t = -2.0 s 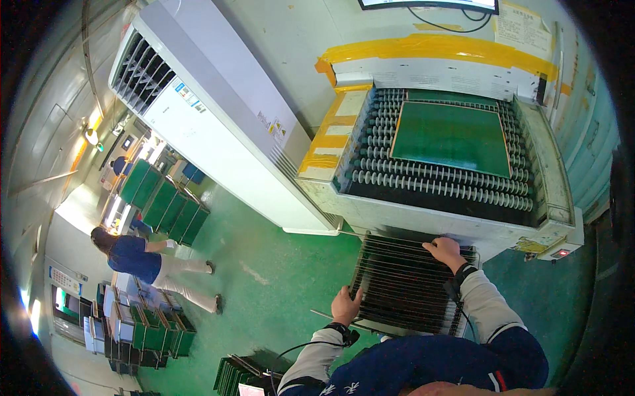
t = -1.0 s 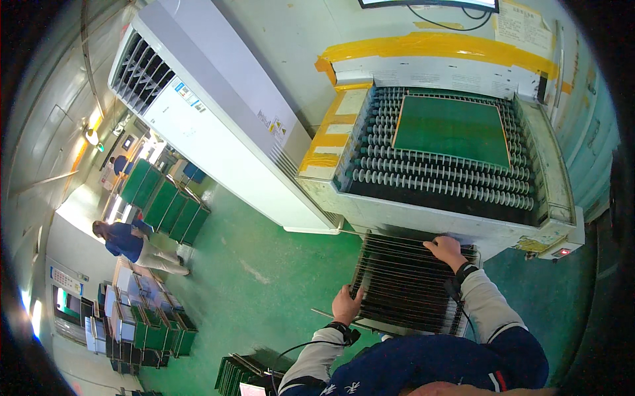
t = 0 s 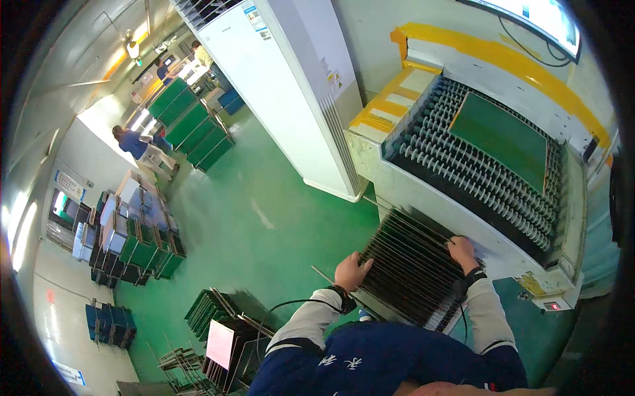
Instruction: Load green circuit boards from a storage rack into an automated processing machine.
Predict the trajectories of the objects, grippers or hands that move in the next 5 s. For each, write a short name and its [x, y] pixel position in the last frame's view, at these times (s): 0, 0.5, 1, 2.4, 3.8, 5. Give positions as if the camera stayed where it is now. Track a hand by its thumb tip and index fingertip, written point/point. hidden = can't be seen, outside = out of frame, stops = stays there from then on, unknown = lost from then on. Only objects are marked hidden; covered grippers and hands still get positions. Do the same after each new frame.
green circuit board: [429, 228] [441, 226] [521, 164] [537, 178] [539, 164] [539, 164]
right hand: [447, 242]/[452, 244] [455, 233]/[460, 234] [520, 229]/[521, 220] [466, 220]/[453, 224] [456, 225]/[449, 232] [437, 247]/[445, 255]

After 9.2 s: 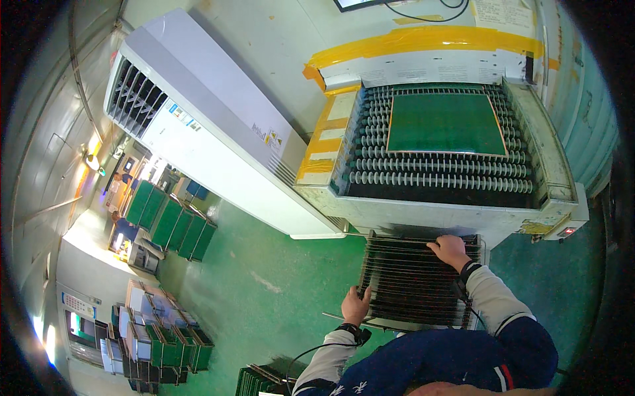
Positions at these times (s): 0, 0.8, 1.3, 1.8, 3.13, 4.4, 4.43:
green circuit board: hidden hidden hidden [420, 242] [457, 195] [443, 170] [443, 170]
right hand: [428, 245]/[441, 248] [427, 245]/[441, 248] [428, 245]/[441, 248] [429, 245]/[440, 248] [479, 221]/[476, 215] [443, 201]/[434, 214] [443, 201]/[434, 214]

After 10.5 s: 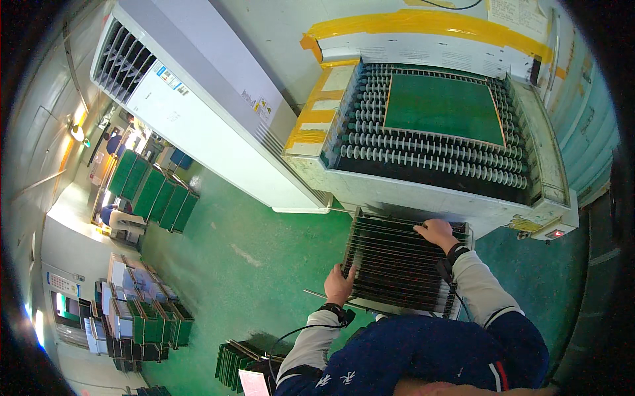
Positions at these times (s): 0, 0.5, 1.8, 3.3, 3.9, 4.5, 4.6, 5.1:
green circuit board: hidden hidden [432, 180] [478, 155] [476, 139] [469, 136] [468, 135] [469, 126]
left hand: [355, 267]/[341, 268] [355, 267]/[340, 268] [354, 266]/[340, 265] [362, 261]/[343, 248] stops
right hand: [414, 228]/[426, 231] [414, 228]/[426, 231] [484, 178]/[485, 180] [434, 204]/[424, 217] [433, 193]/[423, 204] [432, 188]/[422, 199] [432, 187]/[423, 198] [417, 211]/[416, 221]

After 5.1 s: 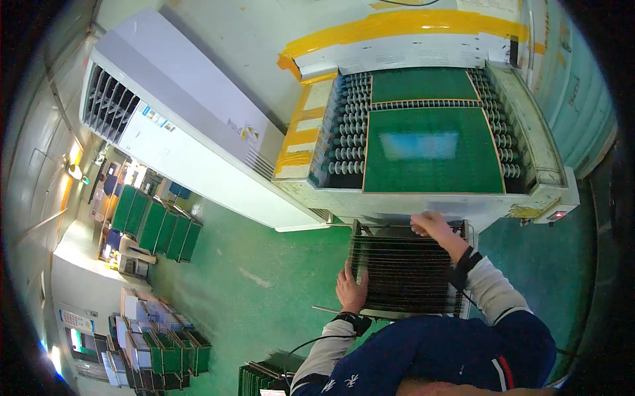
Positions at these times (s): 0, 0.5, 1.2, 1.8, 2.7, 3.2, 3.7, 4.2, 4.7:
right hand: [412, 216]/[414, 226] [414, 240]/[422, 235] stops

